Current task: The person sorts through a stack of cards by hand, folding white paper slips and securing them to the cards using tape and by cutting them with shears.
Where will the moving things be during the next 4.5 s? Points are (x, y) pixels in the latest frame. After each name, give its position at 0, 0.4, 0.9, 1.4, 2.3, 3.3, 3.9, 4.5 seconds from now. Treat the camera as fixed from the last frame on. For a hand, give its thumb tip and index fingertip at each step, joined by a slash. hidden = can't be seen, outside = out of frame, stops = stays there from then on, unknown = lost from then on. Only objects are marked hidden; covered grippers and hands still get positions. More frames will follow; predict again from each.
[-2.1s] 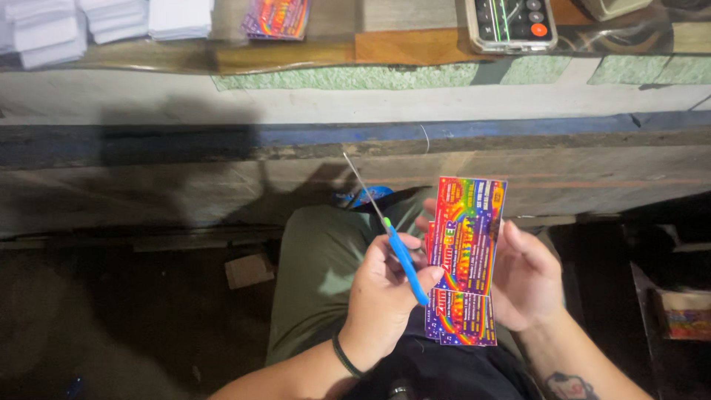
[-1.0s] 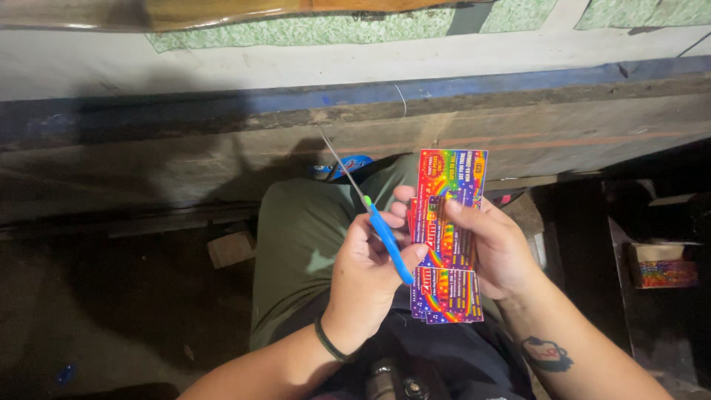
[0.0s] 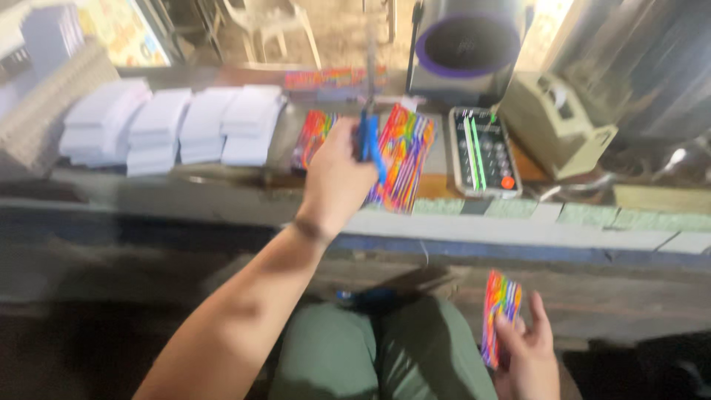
blue-handled scissors: (369, 120) (407, 95) (368, 71) (357, 346) (365, 358) (366, 367) stops
colorful rainbow cards: (501, 317) (481, 325) (478, 323) (454, 374) outside outside stops
small stack of colorful rainbow cards: (402, 158) (404, 136) (390, 149) stops
left hand: (382, 164)/(370, 137) (390, 126)/(377, 99) (390, 122)/(354, 113) outside/(332, 369) (325, 393)/(335, 378) outside/(330, 386) outside/(334, 389) (314, 398)/(325, 392)
right hand: (504, 324)/(523, 299) (471, 330)/(473, 304) (478, 339)/(476, 313) (456, 374)/(444, 342) outside/(445, 377) outside/(444, 385) stops

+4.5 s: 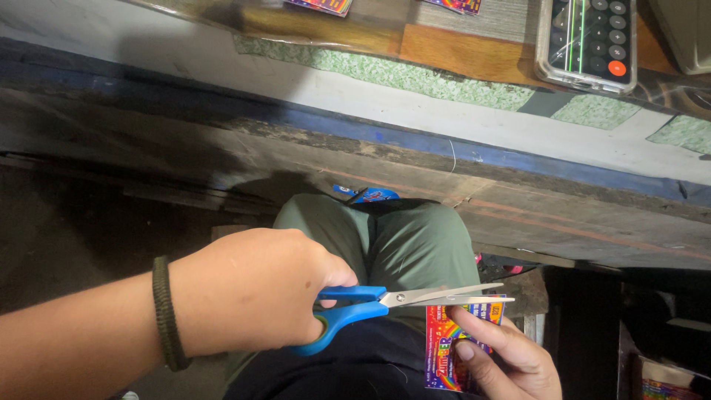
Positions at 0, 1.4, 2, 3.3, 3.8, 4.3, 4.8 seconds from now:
blue-handled scissors: (383, 301) (384, 305) (387, 248) (390, 285) (405, 291) stops
colorful rainbow cards: (462, 342) (462, 344) (471, 289) (482, 328) (479, 341) stops
left hand: (316, 324)/(329, 316) (324, 333)/(340, 320) (392, 313)/(393, 260) (341, 329)/(353, 295) (353, 323)/(376, 302) (349, 328)/(375, 309) (351, 331)/(374, 312)
right hand: (462, 349)/(459, 315) (461, 351)/(454, 317) (465, 325)/(487, 260) (473, 322)/(460, 296) (471, 338)/(459, 309) stops

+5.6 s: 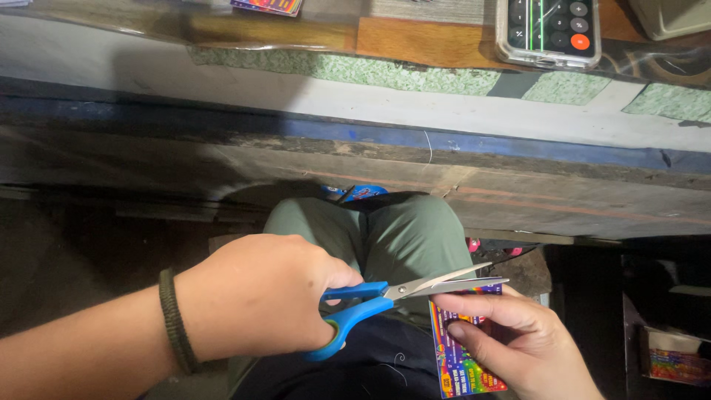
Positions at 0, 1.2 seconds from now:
left hand: (328, 331)/(346, 317) (343, 334)/(358, 316)

